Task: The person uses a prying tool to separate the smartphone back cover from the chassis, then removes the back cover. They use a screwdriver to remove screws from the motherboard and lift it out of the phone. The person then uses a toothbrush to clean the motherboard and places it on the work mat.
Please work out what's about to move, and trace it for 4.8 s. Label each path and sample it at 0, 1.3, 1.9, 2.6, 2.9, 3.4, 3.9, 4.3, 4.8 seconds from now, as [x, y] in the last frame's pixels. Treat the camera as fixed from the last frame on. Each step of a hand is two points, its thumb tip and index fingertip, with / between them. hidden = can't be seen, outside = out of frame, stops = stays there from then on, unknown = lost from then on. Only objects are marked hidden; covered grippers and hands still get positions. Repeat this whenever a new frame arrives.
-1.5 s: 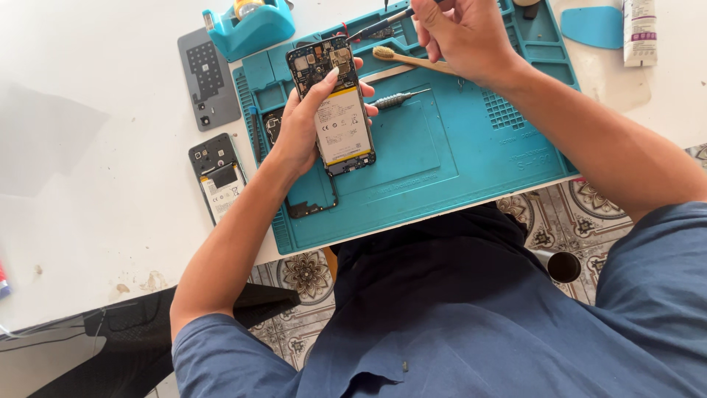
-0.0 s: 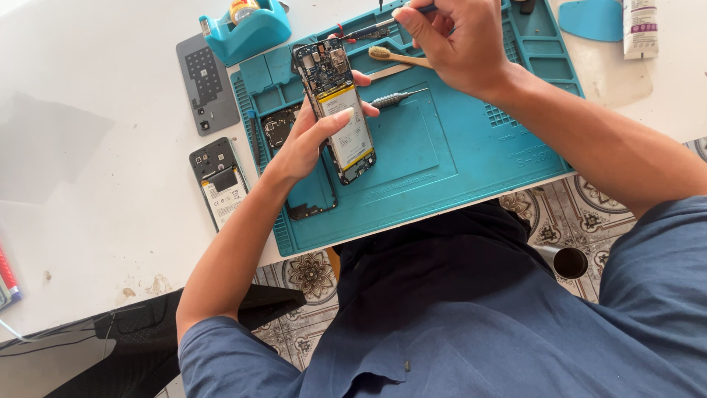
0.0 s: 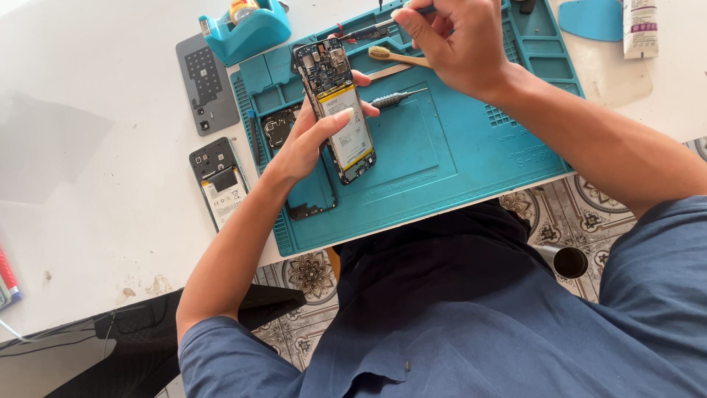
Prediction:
opened smartphone with yellow-edged battery: [335, 111] [335, 107] [337, 111] [341, 107] [330, 106] [264, 84] [272, 90] [282, 93] [294, 96]
phone motherboard: [323, 66] [328, 70] [335, 78] [358, 55] [399, 18] [374, 149] [380, 190] stops
blue and white prying tool: [395, 20] [400, 25] [424, 25] [438, 69] [434, 23] [377, 99] [373, 150] [395, 141] [419, 88]
left hand: [345, 118]/[357, 77] [286, 70]/[362, 68] [297, 73]/[364, 71] [306, 80]/[367, 73] [298, 81]/[353, 64] [186, 69]/[262, 36] [194, 68]/[268, 45] [214, 74]/[286, 52] [235, 78]/[307, 40]
right hand: [396, 17]/[404, 18] [415, 4]/[409, 21] [408, 59]/[420, 33] [402, 50]/[435, 36] outside/[436, 7] [385, 129]/[389, 96] [390, 172]/[392, 142] [390, 159]/[411, 126] [389, 91]/[419, 80]

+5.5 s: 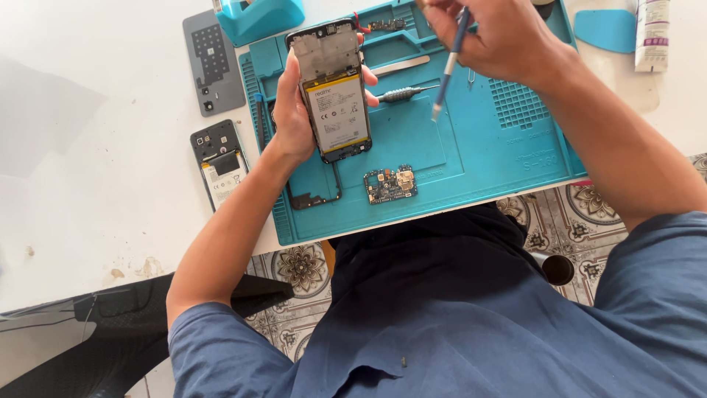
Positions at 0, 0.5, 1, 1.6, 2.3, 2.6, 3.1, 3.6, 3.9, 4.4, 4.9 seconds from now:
opened smartphone with yellow-edged battery: [330, 91] [351, 92] [355, 89] [357, 92] [355, 89] [354, 88] [365, 74] [371, 101] [346, 74] [330, 68] [331, 60]
blue and white prying tool: [453, 57] [434, 90] [441, 67] [451, 69] [481, 46] [478, 45] [480, 46] [478, 47] [480, 71] [468, 67] [531, 40]
wooden toothbrush: [433, 3] [384, 69] [400, 32] [404, 33] outside [430, 8] [424, 27] [419, 44] [417, 53] [420, 40] hidden
left hand: [288, 53]/[355, 32] [351, 104]/[384, 85] [361, 99]/[385, 66] [371, 102]/[388, 52] [327, 65]/[367, 40] [329, 72]/[366, 48] [376, 109]/[379, 53] [372, 110]/[409, 94] [351, 96]/[373, 56] [329, 85]/[352, 44] [344, 83]/[337, 37]
right hand: [432, 19]/[438, 20] [395, 76]/[405, 63] [409, 33]/[434, 36] [410, 37]/[440, 44] [443, 1]/[451, 24] [432, 6]/[445, 24] outside/[447, 24] [434, 3]/[440, 21] [443, 23]/[460, 52] [453, 18]/[465, 38] outside/[466, 12]

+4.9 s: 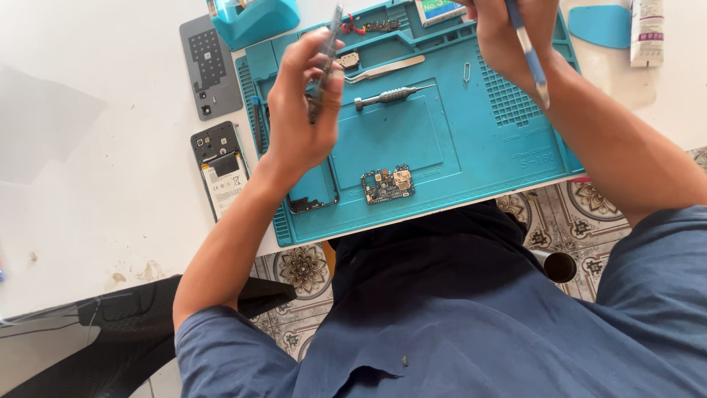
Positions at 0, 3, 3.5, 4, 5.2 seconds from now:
opened smartphone with yellow-edged battery: [326, 64] [345, 140] stops
phone motherboard: [387, 185] [392, 154] [364, 87] [355, 84] [350, 85]
blue and white prying tool: [524, 40] [481, 72] [483, 68] [471, 77] [472, 84]
left hand: [340, 86]/[331, 41] [390, 154]/[378, 151] [340, 68]/[364, 77] [338, 75]/[343, 59] [343, 79]/[344, 76]
right hand: outside/[460, 13] [406, 68]/[418, 76] [402, 77]/[414, 83] [399, 73]/[409, 80] [388, 76]/[396, 82]

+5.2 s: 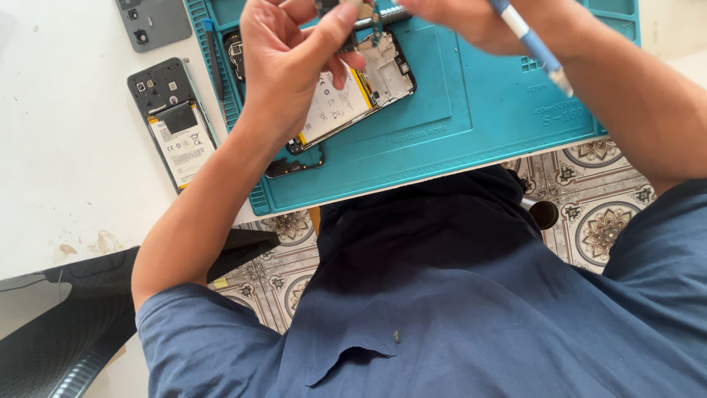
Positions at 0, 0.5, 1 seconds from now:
phone motherboard: [351, 18] [364, 33] [366, 35]
left hand: [346, 10]/[347, 5] [362, 24]/[364, 8] [363, 25]/[365, 17]
right hand: [405, 6]/[412, 16] [392, 6]/[418, 32] [398, 8]/[423, 36]

